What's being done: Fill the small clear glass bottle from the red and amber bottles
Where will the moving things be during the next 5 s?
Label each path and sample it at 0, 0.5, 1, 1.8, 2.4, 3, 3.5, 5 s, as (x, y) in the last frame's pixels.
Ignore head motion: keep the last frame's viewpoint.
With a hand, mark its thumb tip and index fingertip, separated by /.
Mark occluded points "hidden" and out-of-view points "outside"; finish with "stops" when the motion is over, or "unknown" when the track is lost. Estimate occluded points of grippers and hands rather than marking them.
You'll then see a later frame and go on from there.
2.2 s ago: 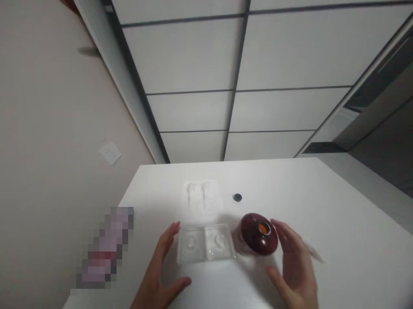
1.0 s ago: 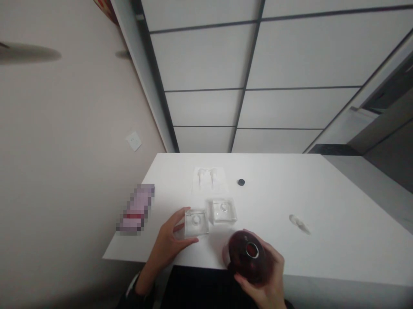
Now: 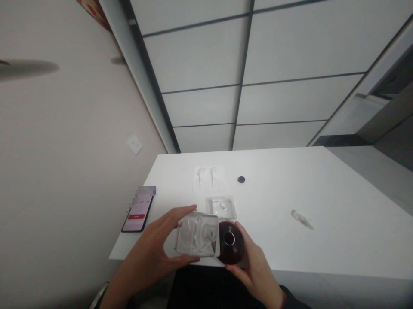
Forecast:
left hand: (195, 255)/(196, 209) (190, 251)/(205, 211) (191, 255)/(210, 211) (189, 254)/(211, 212) (192, 253)/(213, 212) (197, 252)/(211, 220) (198, 251)/(211, 220) (198, 252)/(214, 222)

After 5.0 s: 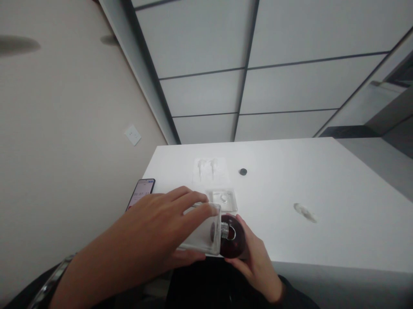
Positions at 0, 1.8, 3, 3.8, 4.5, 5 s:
square clear glass bottle: (200, 229) (205, 222) (210, 231) (210, 231) (212, 232) (217, 233)
left hand: (196, 247)/(213, 217) (204, 241)/(219, 218) (204, 246)/(225, 227) (204, 243)/(226, 223) (203, 242)/(229, 224) (212, 245)/(234, 228)
right hand: (226, 258)/(236, 216) (216, 245)/(224, 211) (225, 259)/(236, 216) stops

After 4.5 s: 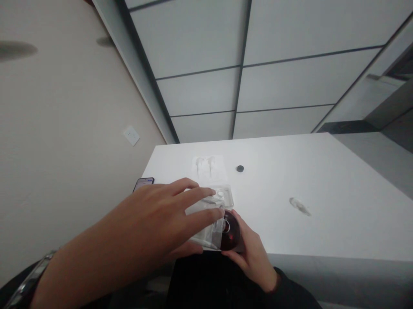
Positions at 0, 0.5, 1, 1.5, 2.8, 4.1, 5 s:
dark red bottle: (230, 232) (231, 232) (233, 232) (236, 234) (239, 235) (228, 231) (235, 234)
square clear glass bottle: (205, 224) (210, 224) (213, 223) (217, 224) (221, 223) (201, 220) (214, 226)
left hand: (197, 234)/(221, 216) (205, 236)/(226, 219) (206, 236)/(226, 223) (211, 243)/(227, 230) (237, 262)/(234, 214) (202, 261)/(194, 179) (214, 257)/(225, 184)

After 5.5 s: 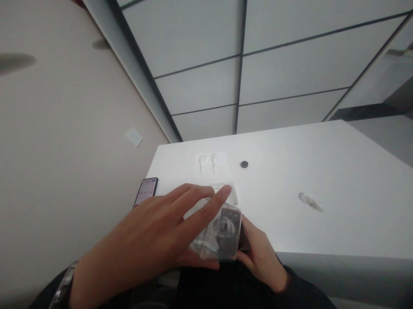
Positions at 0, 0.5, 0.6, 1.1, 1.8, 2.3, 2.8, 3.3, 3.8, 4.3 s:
dark red bottle: (241, 235) hidden hidden hidden hidden hidden (229, 230) (233, 229) (232, 229) (254, 233)
square clear glass bottle: (216, 231) (225, 232) (227, 232) (238, 234) (237, 236) (239, 235) (193, 227) (183, 204) (192, 192) (192, 192)
left hand: (219, 249)/(239, 190) (219, 245)/(248, 199) (220, 247)/(250, 199) (234, 242)/(261, 203) (231, 244)/(257, 202) (236, 246)/(264, 203) (201, 252)/(203, 198) (187, 215)/(183, 192) (194, 207)/(184, 179) (229, 211)/(230, 178)
right hand: (227, 255)/(232, 210) (227, 254)/(231, 210) (227, 254)/(231, 211) (231, 249)/(230, 213) (227, 246)/(228, 215) (228, 248)/(230, 212) (228, 251)/(234, 212) (231, 246)/(237, 211) (229, 251)/(237, 215) (248, 252)/(256, 216)

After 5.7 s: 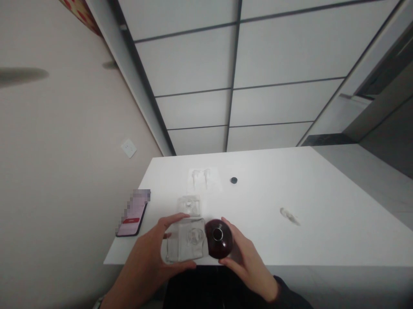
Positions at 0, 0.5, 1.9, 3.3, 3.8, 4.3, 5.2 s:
square clear glass bottle: (187, 240) (188, 237) (191, 234) (193, 234) (193, 233) (196, 232) (198, 232)
left hand: (185, 259)/(185, 217) (191, 250)/(194, 212) (188, 246)/(203, 213) (193, 246)/(208, 214) (195, 241)/(209, 215) (201, 236)/(210, 213) (203, 240)/(212, 218)

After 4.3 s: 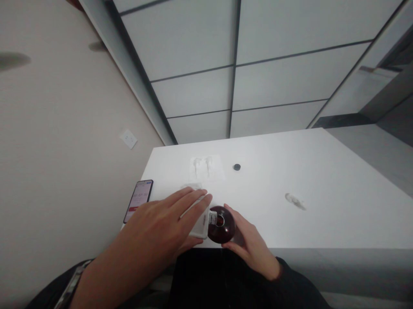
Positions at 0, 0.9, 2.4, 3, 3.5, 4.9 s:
square clear glass bottle: (196, 219) (198, 219) (203, 221) (207, 221) (213, 220) (224, 218)
left hand: (200, 224)/(209, 201) (203, 227)/(211, 206) (200, 215)/(214, 207) (198, 215)/(216, 207) (207, 218)/(223, 209) (229, 226)/(230, 215)

